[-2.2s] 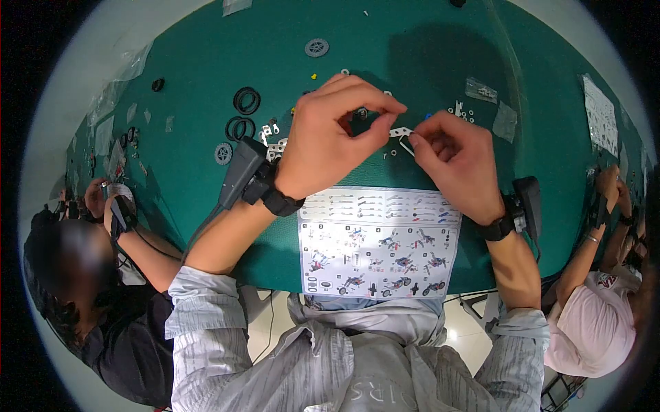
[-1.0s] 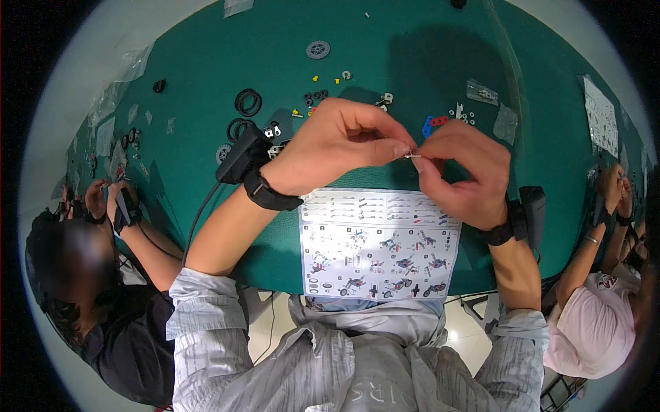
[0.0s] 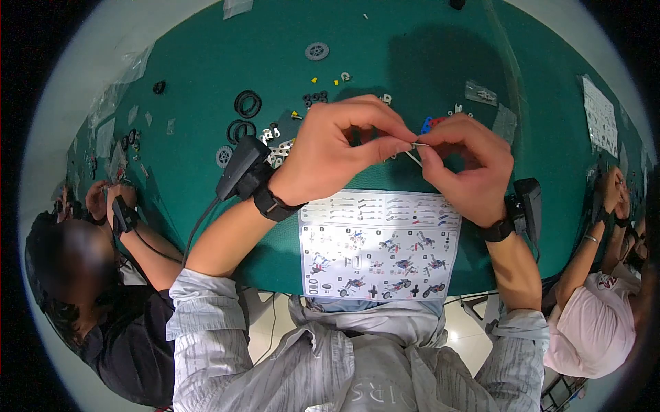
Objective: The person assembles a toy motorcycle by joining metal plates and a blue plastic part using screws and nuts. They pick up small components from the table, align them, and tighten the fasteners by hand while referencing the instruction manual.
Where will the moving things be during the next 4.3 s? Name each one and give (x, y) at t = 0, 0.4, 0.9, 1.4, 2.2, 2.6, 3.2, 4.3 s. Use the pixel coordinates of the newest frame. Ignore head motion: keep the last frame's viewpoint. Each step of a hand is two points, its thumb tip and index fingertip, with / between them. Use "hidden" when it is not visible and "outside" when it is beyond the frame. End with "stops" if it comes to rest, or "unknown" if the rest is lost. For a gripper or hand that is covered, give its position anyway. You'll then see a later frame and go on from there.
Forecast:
left hand: (396, 149)/(403, 140) (390, 142)/(393, 136) (389, 138)/(390, 134) (393, 137)/(394, 129) (392, 141)/(400, 128) (394, 158)/(407, 143) (392, 146)/(402, 133) (397, 143)/(395, 130)
right hand: (422, 150)/(426, 142) (419, 150)/(421, 141) (418, 148)/(418, 139) (416, 149)/(416, 138) (421, 147)/(420, 133) (427, 165)/(431, 157) (422, 150)/(425, 139) (419, 146)/(415, 134)

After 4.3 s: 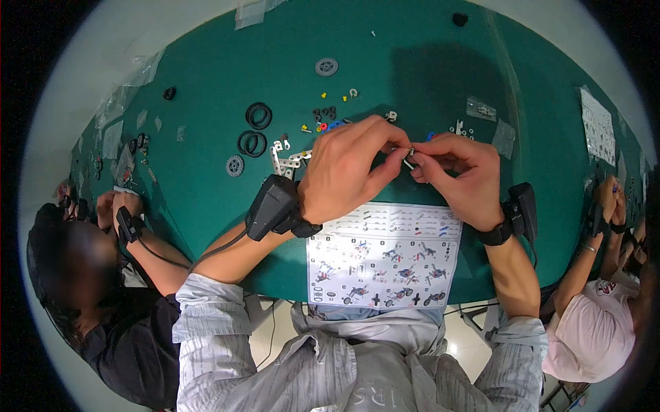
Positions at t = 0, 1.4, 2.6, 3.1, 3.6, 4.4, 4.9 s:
silver metal bracket plate: (411, 152) (419, 152) (418, 157) (423, 162) (416, 153) (416, 148) (408, 131)
blue plastic and metal subassembly: (389, 149) (401, 153) (400, 156) (402, 158) (394, 154) (393, 147) (385, 134)
left hand: (399, 157)/(398, 145) (389, 161)/(393, 152) (394, 165)/(399, 150) (395, 164)/(407, 150) (396, 165)/(396, 152) (396, 157)/(400, 147) (389, 142)/(396, 136)
right hand: (420, 160)/(416, 149) (420, 161)/(416, 162) (418, 162)/(416, 157) (427, 163)/(431, 150) (417, 161)/(415, 159) (423, 159)/(420, 156) (424, 190)/(427, 185)

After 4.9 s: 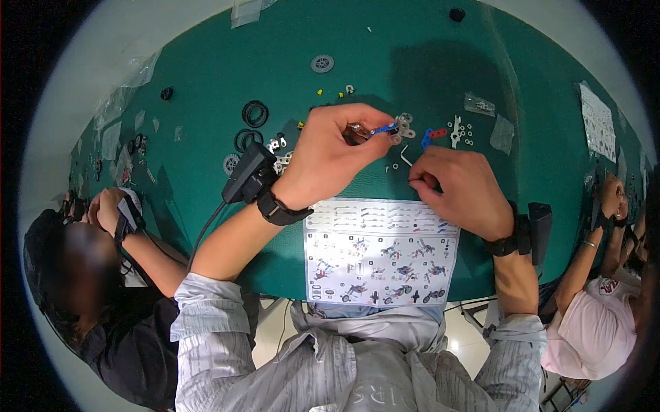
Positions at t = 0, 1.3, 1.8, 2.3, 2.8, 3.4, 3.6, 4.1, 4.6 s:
silver metal bracket plate: (403, 127) (411, 139) (416, 153) stops
blue plastic and metal subassembly: (379, 130) (388, 141) (395, 152) stops
left hand: (384, 138)/(391, 132) (393, 150)/(397, 140) (401, 162)/(404, 148) (398, 163)/(404, 147) (398, 162)/(407, 146) (398, 161)/(406, 146) (398, 160)/(405, 146) (397, 160)/(401, 147) (395, 158)/(399, 148)
right hand: (421, 186)/(424, 181) (419, 161)/(426, 153) (418, 163)/(428, 156) (419, 162)/(424, 150) (420, 162)/(425, 156) (418, 160)/(424, 156) (419, 160)/(425, 155) (417, 160)/(421, 150) (415, 158)/(419, 149)

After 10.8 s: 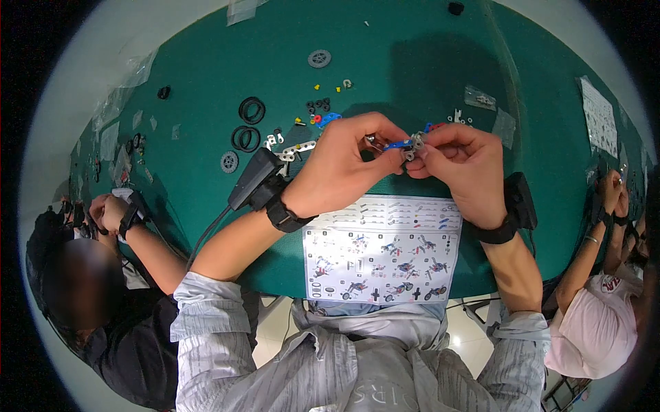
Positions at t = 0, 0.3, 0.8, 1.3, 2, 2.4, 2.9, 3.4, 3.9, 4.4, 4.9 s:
silver metal bracket plate: (415, 146) (414, 145) (413, 145) (414, 147) (412, 148) (411, 146) (412, 147) (415, 146) (404, 140) (408, 146) (396, 121)
blue plastic and metal subassembly: (394, 145) (393, 144) (392, 144) (397, 147) (395, 146) (393, 144) (393, 143) (395, 142) (384, 139) (390, 142) (376, 124)
left hand: (401, 156)/(403, 145) (399, 154)/(402, 142) (396, 153)/(399, 147) (401, 159)/(405, 150) (396, 156)/(401, 149) (396, 155)/(398, 146) (395, 153)/(396, 142) (391, 151)/(401, 139) (393, 151)/(400, 145) (397, 152)/(404, 142) (386, 131)/(394, 121)
right hand: (420, 149)/(418, 143) (419, 149)/(417, 142) (420, 149)/(417, 146) (420, 156)/(421, 151) (419, 156)/(418, 153) (418, 153)/(420, 142) (421, 150)/(422, 141) (421, 149)/(425, 143) (434, 140)/(434, 135) (421, 156)/(426, 148) (422, 162)/(426, 152)

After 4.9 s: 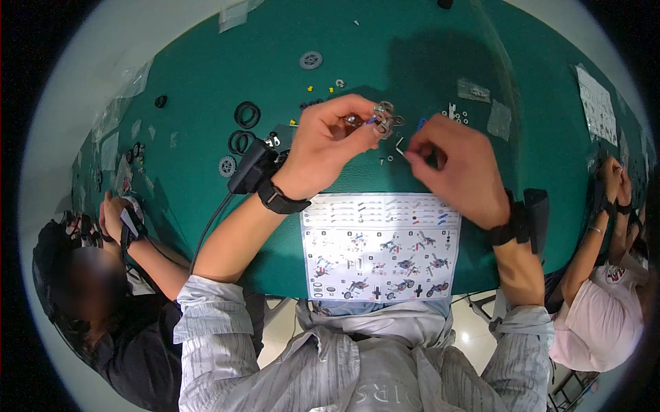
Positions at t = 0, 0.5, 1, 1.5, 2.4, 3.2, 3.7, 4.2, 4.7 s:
silver metal bracket plate: (387, 117) (386, 116) (385, 113) (387, 113) (388, 126) (378, 109) (406, 140) (381, 102) (394, 116)
blue plastic and metal subassembly: (367, 122) (367, 120) (366, 117) (368, 118) (370, 128) (360, 114) (385, 138) (362, 109) (371, 121)
left hand: (377, 128)/(386, 118) (376, 126)/(385, 118) (377, 127)/(383, 117) (379, 128)/(385, 118) (379, 138)/(389, 129) (375, 127)/(381, 113) (391, 150)/(399, 134) (375, 113)/(382, 110) (381, 129)/(385, 116)
right hand: (416, 158)/(419, 148) (414, 163)/(420, 154) (404, 169)/(404, 163) (402, 170)/(399, 160) (402, 172)/(404, 167) (405, 158)/(409, 146) (420, 160)/(429, 150) (418, 145)/(429, 128) (426, 149)/(423, 138)

